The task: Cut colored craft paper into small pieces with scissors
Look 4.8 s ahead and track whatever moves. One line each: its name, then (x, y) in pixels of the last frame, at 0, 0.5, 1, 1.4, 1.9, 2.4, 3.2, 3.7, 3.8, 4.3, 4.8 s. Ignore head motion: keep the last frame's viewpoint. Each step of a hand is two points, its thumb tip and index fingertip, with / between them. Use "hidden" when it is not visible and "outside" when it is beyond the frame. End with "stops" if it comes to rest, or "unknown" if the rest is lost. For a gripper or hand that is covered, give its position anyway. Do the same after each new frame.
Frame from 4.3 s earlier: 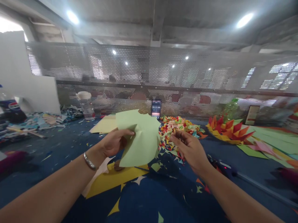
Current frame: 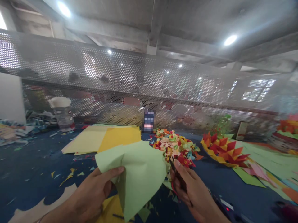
light green paper sheet with cut edge: (137, 172) (136, 164) (128, 161) (126, 163) (117, 164) (112, 169) (98, 177) (100, 177) (96, 186) (78, 199) (78, 199)
small black-handled scissors: (174, 168) (171, 173) (174, 168) (171, 170) (162, 193) (149, 208) (162, 207) (164, 202) (164, 200) (162, 196) (159, 198)
dark yellow paper sheet: (112, 210) (112, 210) (112, 210) (112, 210) (112, 210) (112, 210) (112, 210) (112, 210) (112, 210) (112, 210) outside
left hand: (125, 166)/(123, 163) (126, 164)/(122, 153) (119, 169)/(121, 157) (117, 169)/(119, 162) (113, 155)/(106, 141) (116, 158)/(109, 143) (96, 160)/(101, 143) (98, 163)/(101, 146) (105, 170)/(108, 156) (121, 216)/(116, 196) (122, 222)/(118, 207)
right hand: (174, 159)/(173, 179) (169, 165)/(168, 185) (174, 162)/(173, 181) (168, 169)/(171, 182) (152, 195)/(158, 203) (143, 218)/(150, 217) (152, 211)/(158, 218) (152, 207)/(158, 212) (152, 204)/(159, 209) (153, 201)/(160, 206) (150, 203)/(158, 207)

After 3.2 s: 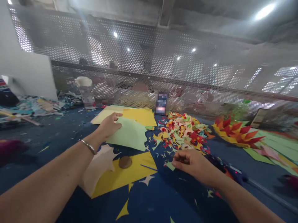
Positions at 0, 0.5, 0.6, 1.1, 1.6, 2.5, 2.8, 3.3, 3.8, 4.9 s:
small black-handled scissors: (181, 160) (182, 157) (182, 156) (180, 154) (178, 155) (174, 153) stops
dark yellow paper sheet: (124, 172) (124, 172) (124, 172) (124, 172) (126, 174) (139, 163) (140, 165) (140, 165) (141, 168) (141, 172)
brown round disc: (125, 162) (125, 162) (125, 162) (125, 162) (130, 161) (138, 158) (140, 160) (141, 160) (141, 162) (141, 165)
thin blue pen refill: (149, 167) (149, 167) (149, 167) (149, 167) (149, 167) (140, 174) (142, 176) (144, 177) (144, 179) (145, 183)
left hand: (122, 127)/(123, 115) (124, 129)/(124, 118) (131, 134)/(131, 125) (148, 162)/(142, 152) (150, 166)/(145, 158) (158, 146)/(154, 144) (160, 147)/(155, 146) (160, 148)/(155, 146) (162, 150)/(156, 147) (162, 151)/(158, 148)
right hand: (172, 162)/(177, 167) (173, 160)/(177, 164) (173, 157)/(177, 162) (173, 156)/(178, 161) (171, 156)/(176, 161) (169, 155)/(177, 162) (168, 156)/(177, 164) (169, 155)/(180, 164) stops

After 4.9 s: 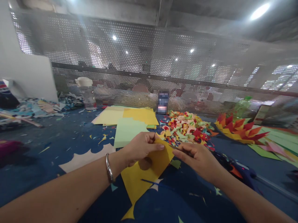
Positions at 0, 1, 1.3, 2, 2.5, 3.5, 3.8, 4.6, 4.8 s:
dark yellow paper sheet: (145, 171) (145, 176) (145, 176) (145, 179) (144, 180) (144, 182) stops
brown round disc: (145, 164) (146, 168) (146, 168) (145, 170) (145, 171) (145, 173) stops
thin blue pen refill: (150, 182) (151, 187) (151, 188) (150, 191) (150, 193) (151, 197) stops
left hand: (166, 148)/(162, 146) (168, 152)/(164, 150) (169, 153)/(165, 150) (170, 154)/(165, 153) (170, 155)/(164, 154) (170, 157)/(165, 156) (171, 156)/(165, 157) (172, 157)/(167, 157) (173, 159)/(167, 158)

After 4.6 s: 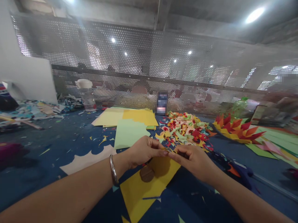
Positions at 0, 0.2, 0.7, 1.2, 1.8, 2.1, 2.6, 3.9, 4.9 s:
small black-handled scissors: (173, 151) (173, 152) (173, 153) (173, 153) (172, 153) (173, 153) (173, 153) (176, 185) (179, 192)
dark yellow paper sheet: (146, 183) (147, 183) (146, 185) (146, 186) (141, 187) (142, 185) (142, 177) (137, 132) (141, 177)
brown round disc: (147, 174) (147, 174) (146, 175) (146, 176) (142, 179) (142, 177) (141, 170) (147, 158) hidden
thin blue pen refill: (152, 198) (152, 198) (151, 200) (151, 201) (149, 204) (149, 203) (148, 202) hidden hidden
left hand: (171, 157)/(167, 157) (172, 158)/(167, 158) (172, 158)/(167, 160) (172, 162)/(169, 161) (169, 158)/(163, 160) (168, 154)/(165, 158) (163, 142)/(163, 146) (137, 115)/(139, 117) (170, 154)/(164, 161)
right hand: (170, 154)/(185, 162) (170, 154)/(184, 163) (169, 155)/(184, 163) (169, 156)/(183, 164) (170, 156)/(184, 163) (169, 156)/(183, 163) (170, 158)/(180, 165) (170, 197)/(177, 187) (172, 155)/(177, 164)

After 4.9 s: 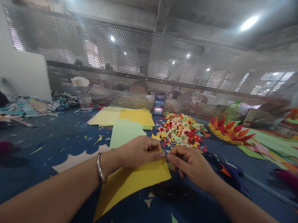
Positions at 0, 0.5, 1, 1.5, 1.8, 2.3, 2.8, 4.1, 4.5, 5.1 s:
dark yellow paper sheet: (135, 177) (120, 164) (133, 186) stops
tiny yellow paper strip: (166, 155) (170, 153) (167, 152) (166, 153) (161, 154) (162, 155) (163, 154) (163, 162) stops
left hand: (164, 154)/(158, 161) (146, 150)/(143, 152) (155, 146)/(153, 150) (170, 149)/(167, 154) (164, 144)/(160, 147) (167, 150)/(159, 146) (168, 162)/(163, 148) (162, 169)/(168, 147) (166, 173)/(168, 149) (167, 174)/(168, 151)
right hand: (167, 155)/(171, 164) (169, 155)/(173, 164) (167, 155)/(171, 164) (166, 156)/(171, 168) (169, 155)/(168, 158) (167, 160)/(163, 160) (166, 157)/(166, 160) (163, 163)/(165, 166) (164, 161)/(166, 165) (164, 160)/(167, 165)

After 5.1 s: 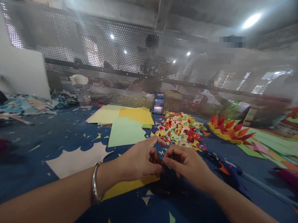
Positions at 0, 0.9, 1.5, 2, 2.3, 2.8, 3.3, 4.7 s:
small black-handled scissors: (169, 188) (169, 188) (169, 188) (169, 188) (169, 188) (169, 189) (169, 187) (179, 185)
dark yellow paper sheet: (129, 186) (129, 186) (129, 186) (129, 186) (129, 186) (117, 177) (106, 168) (104, 160)
tiny yellow paper strip: (162, 160) (163, 162) (163, 160) (158, 150) (159, 154) hidden hidden (164, 151)
pale pink paper with scalloped edge: (78, 161) (78, 161) (78, 161) (78, 161) (78, 161) (78, 161) (76, 161) (71, 158)
left hand: (165, 172)/(167, 150) (162, 171)/(166, 151) (165, 168)/(165, 149) (159, 157)/(158, 143) (161, 160)/(162, 146) (160, 171)/(175, 163) (161, 167)/(175, 161) (166, 157)/(163, 146)
right hand: (163, 158)/(165, 163) (164, 158)/(166, 164) (163, 156)/(166, 163) (168, 157)/(172, 163) (170, 172)/(172, 175) (175, 186)/(176, 189) (177, 187)/(180, 189) (174, 153)/(176, 159)

